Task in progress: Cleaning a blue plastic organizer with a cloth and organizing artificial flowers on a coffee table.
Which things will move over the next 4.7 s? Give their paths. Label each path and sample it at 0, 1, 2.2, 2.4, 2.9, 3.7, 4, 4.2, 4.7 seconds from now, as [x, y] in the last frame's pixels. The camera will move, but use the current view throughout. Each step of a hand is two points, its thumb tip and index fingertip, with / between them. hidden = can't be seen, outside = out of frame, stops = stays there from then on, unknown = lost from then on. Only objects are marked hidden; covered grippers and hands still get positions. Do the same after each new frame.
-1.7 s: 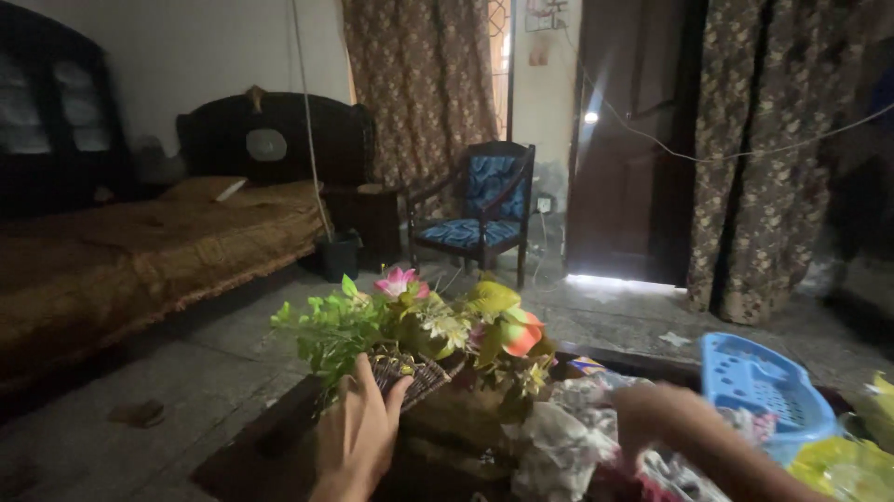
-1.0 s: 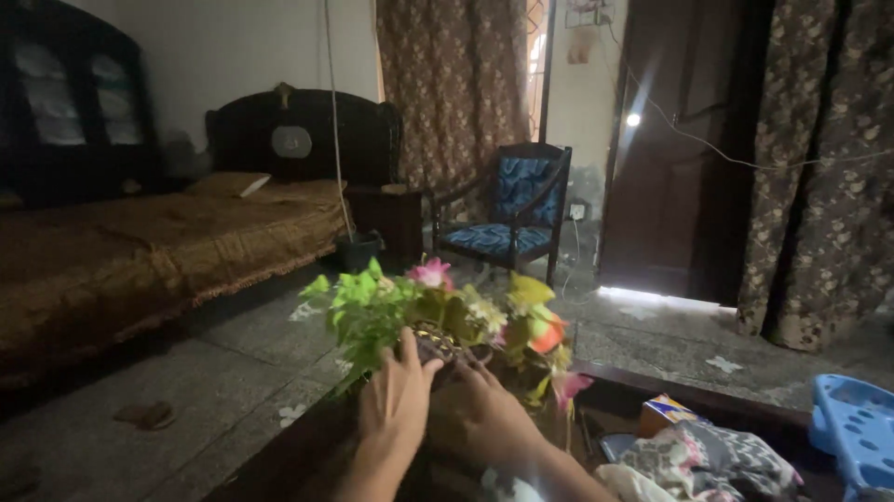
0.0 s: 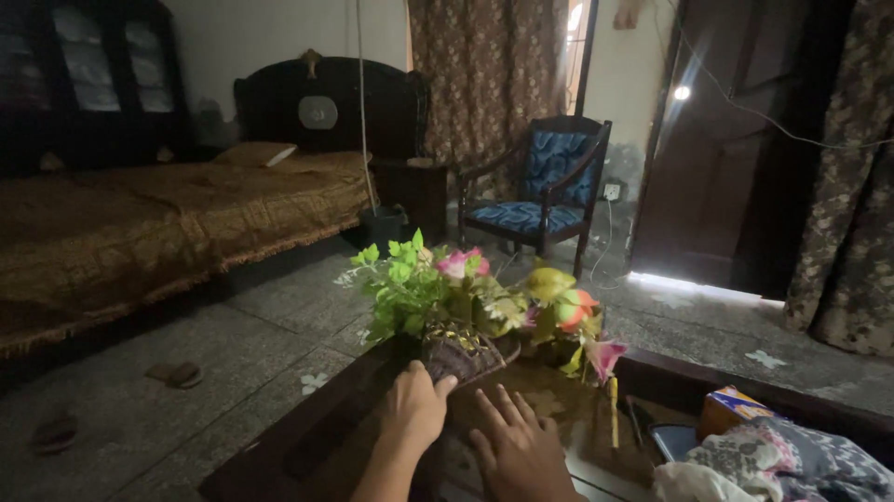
wicker basket of artificial flowers: [472, 311] [413, 245] [377, 199] [367, 204] [376, 215] [384, 225] [385, 228] [387, 232] [422, 246]
patterned white and pink cloth: [768, 467] [674, 474] [586, 329] [564, 325] [545, 350] [497, 327] [449, 331] [467, 334] [502, 343]
left hand: [452, 378]/[423, 376] [396, 316]/[364, 321] [366, 256]/[337, 273] [358, 261]/[328, 275] [364, 259]/[342, 264] [366, 270]/[343, 278] [366, 271]/[343, 277] [370, 275]/[345, 288] [400, 291]/[378, 296]
right hand: [476, 437]/[481, 389] outside [554, 304]/[576, 311] [544, 301]/[564, 288] [530, 358]/[576, 353] [474, 331]/[497, 311] [421, 373]/[438, 340] [453, 372]/[470, 338] [491, 373]/[510, 331]

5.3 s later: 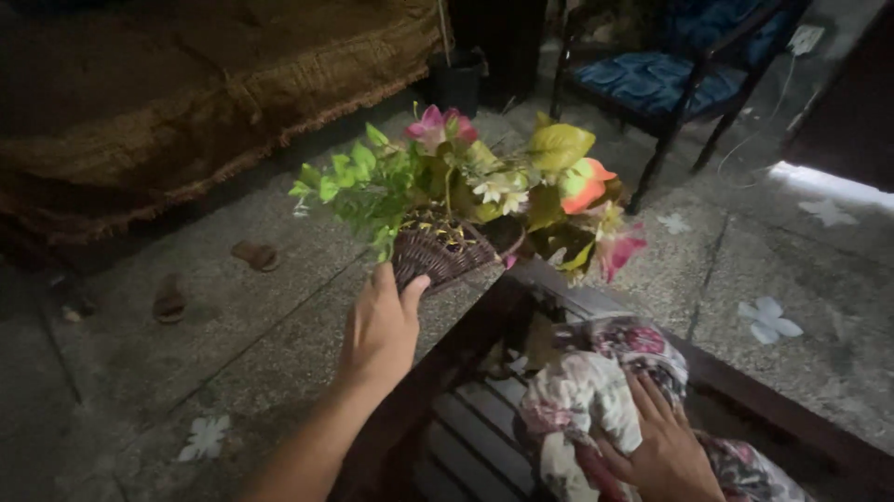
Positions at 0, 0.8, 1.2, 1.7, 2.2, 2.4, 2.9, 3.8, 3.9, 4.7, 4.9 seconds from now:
wicker basket of artificial flowers: [458, 199] [492, 202] [493, 225] [501, 249] [531, 289] [521, 295] [516, 307] outside stops
patterned white and pink cloth: [603, 402] [652, 386] [561, 434] [530, 429] [565, 467] [587, 471] [679, 465] outside outside hidden hidden
left hand: [424, 277]/[396, 271] [438, 271]/[415, 267] [446, 295]/[418, 293] [456, 325]/[432, 321] [489, 368]/[459, 352] [489, 383]/[456, 375] [481, 412]/[441, 390] outside outside unknown
right hand: [595, 439]/[620, 372] [617, 393]/[646, 353] [559, 501]/[580, 452] [441, 437]/[488, 346] [524, 444]/[550, 375] [571, 434]/[594, 375] [653, 409]/[683, 372] outside unknown

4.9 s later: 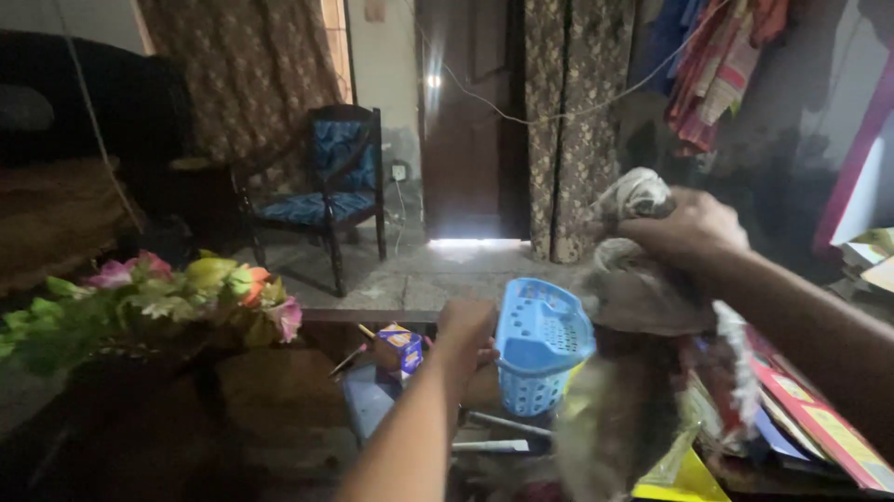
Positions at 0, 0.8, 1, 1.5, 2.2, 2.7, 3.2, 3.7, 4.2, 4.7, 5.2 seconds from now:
patterned white and pink cloth: [645, 307] [652, 334] [600, 341] [474, 456] [471, 455] [471, 446] [463, 441] [467, 445] [477, 458] [480, 469] [497, 447]
blue plastic organizer: [539, 342] [504, 329] [471, 370] [369, 470] [385, 445] [414, 425] [428, 412] [419, 412] [430, 415] [432, 419] [399, 435]
left hand: [497, 304]/[494, 310] [433, 347]/[432, 334] [387, 352]/[396, 332] [314, 442]/[320, 423] [317, 437]/[331, 411] [340, 441]/[351, 413] [338, 431]/[354, 406] [344, 442]/[341, 405] [355, 443]/[343, 406] [362, 455]/[346, 415] [360, 463]/[349, 411]
right hand: [621, 231]/[652, 222] [623, 275]/[647, 219] [551, 279]/[574, 223] [413, 434]/[406, 365] [420, 439]/[420, 381] [390, 474]/[387, 409] [405, 481]/[381, 419] [413, 500]/[384, 422] [425, 488]/[395, 425] [396, 483]/[398, 430] [409, 450]/[418, 402]

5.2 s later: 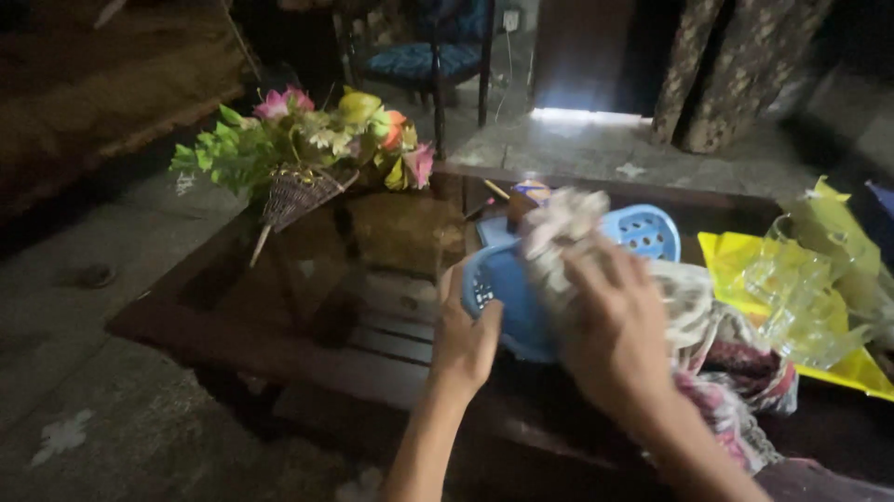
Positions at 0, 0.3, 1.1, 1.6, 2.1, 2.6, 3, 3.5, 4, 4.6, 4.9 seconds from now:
patterned white and pink cloth: [664, 307] [646, 304] [655, 311] [660, 332] [661, 338] [721, 302] [733, 298] [733, 286] [732, 296] [712, 288] [712, 293]
blue plastic organizer: [545, 279] [540, 283] [550, 286] [556, 274] [547, 274] [530, 264] [531, 258] [538, 258] [547, 268] [537, 265] [545, 261]
left hand: [495, 301]/[484, 249] [480, 271]/[472, 247] [486, 278]/[478, 247] [493, 288]/[478, 249] [479, 283]/[470, 247] [461, 267]/[451, 237] [459, 263]/[446, 237] [467, 266]/[456, 237] [483, 271]/[475, 245] [470, 265]/[467, 241] [477, 267]/[466, 237]
right hand: [557, 295]/[577, 245] [582, 301]/[586, 244] [585, 312]/[620, 249] [581, 348]/[583, 292] [587, 362]/[560, 308] [725, 289]/[794, 228] [637, 371]/[637, 313] [691, 247]/[687, 233] [599, 294]/[591, 284] [588, 304]/[579, 301] [553, 324]/[558, 316]

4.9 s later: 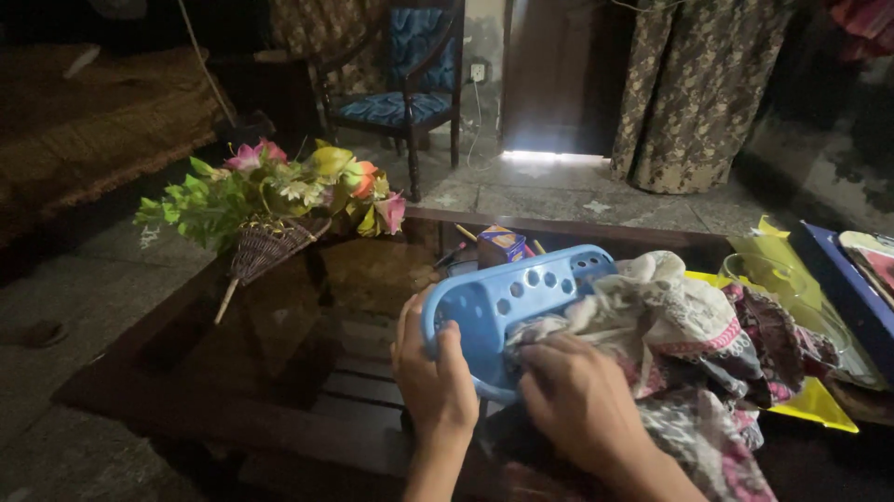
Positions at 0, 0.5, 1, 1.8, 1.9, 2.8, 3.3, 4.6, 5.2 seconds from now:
patterned white and pink cloth: [677, 342] [685, 339] [687, 341] [684, 340] [685, 340] [677, 352] [678, 344] [680, 363] [679, 365]
left hand: [446, 324]/[435, 292] [443, 324]/[432, 288] [445, 326]/[432, 291] [454, 325]/[442, 288] [455, 326]/[439, 287] [454, 331]/[444, 291] stops
right hand: [526, 377]/[530, 369] [559, 369]/[548, 334] [582, 393]/[549, 347] [562, 389]/[557, 372] [565, 383]/[556, 367] [542, 385]/[531, 368] [572, 358]/[560, 334] [562, 356]/[540, 334] [571, 359]/[547, 335]

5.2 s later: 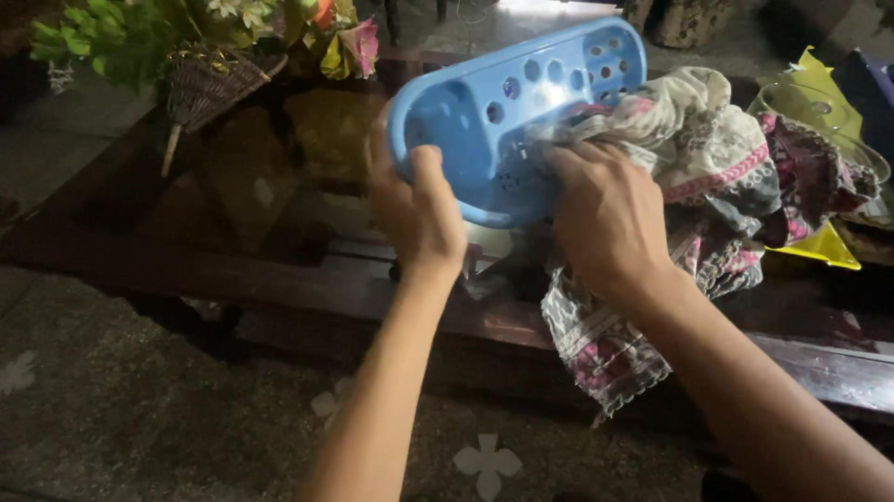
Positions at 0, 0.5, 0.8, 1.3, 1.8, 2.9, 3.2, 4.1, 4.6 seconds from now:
patterned white and pink cloth: [691, 181] [695, 171] [680, 176] [670, 170] [664, 188] [690, 185] [688, 192] [689, 201] [683, 209]
blue plastic organizer: [510, 121] [501, 108] [489, 108] [495, 78] [482, 103] [492, 91] [500, 104] [528, 123] [526, 124]
left hand: [428, 148]/[415, 94] [417, 142]/[392, 93] [420, 145]/[381, 110] [425, 135]/[388, 105] [402, 130]/[356, 110] [402, 100]/[383, 93] [400, 100]/[395, 79] [437, 114]/[426, 85] [430, 110]/[418, 75]
right hand: [569, 182]/[542, 156] [551, 194]/[537, 175] [538, 202]/[507, 178] [528, 213]/[492, 145] [518, 217]/[475, 185] [580, 197]/[574, 128] [609, 182]/[597, 124] [606, 137]/[605, 133] [594, 137]/[599, 138]

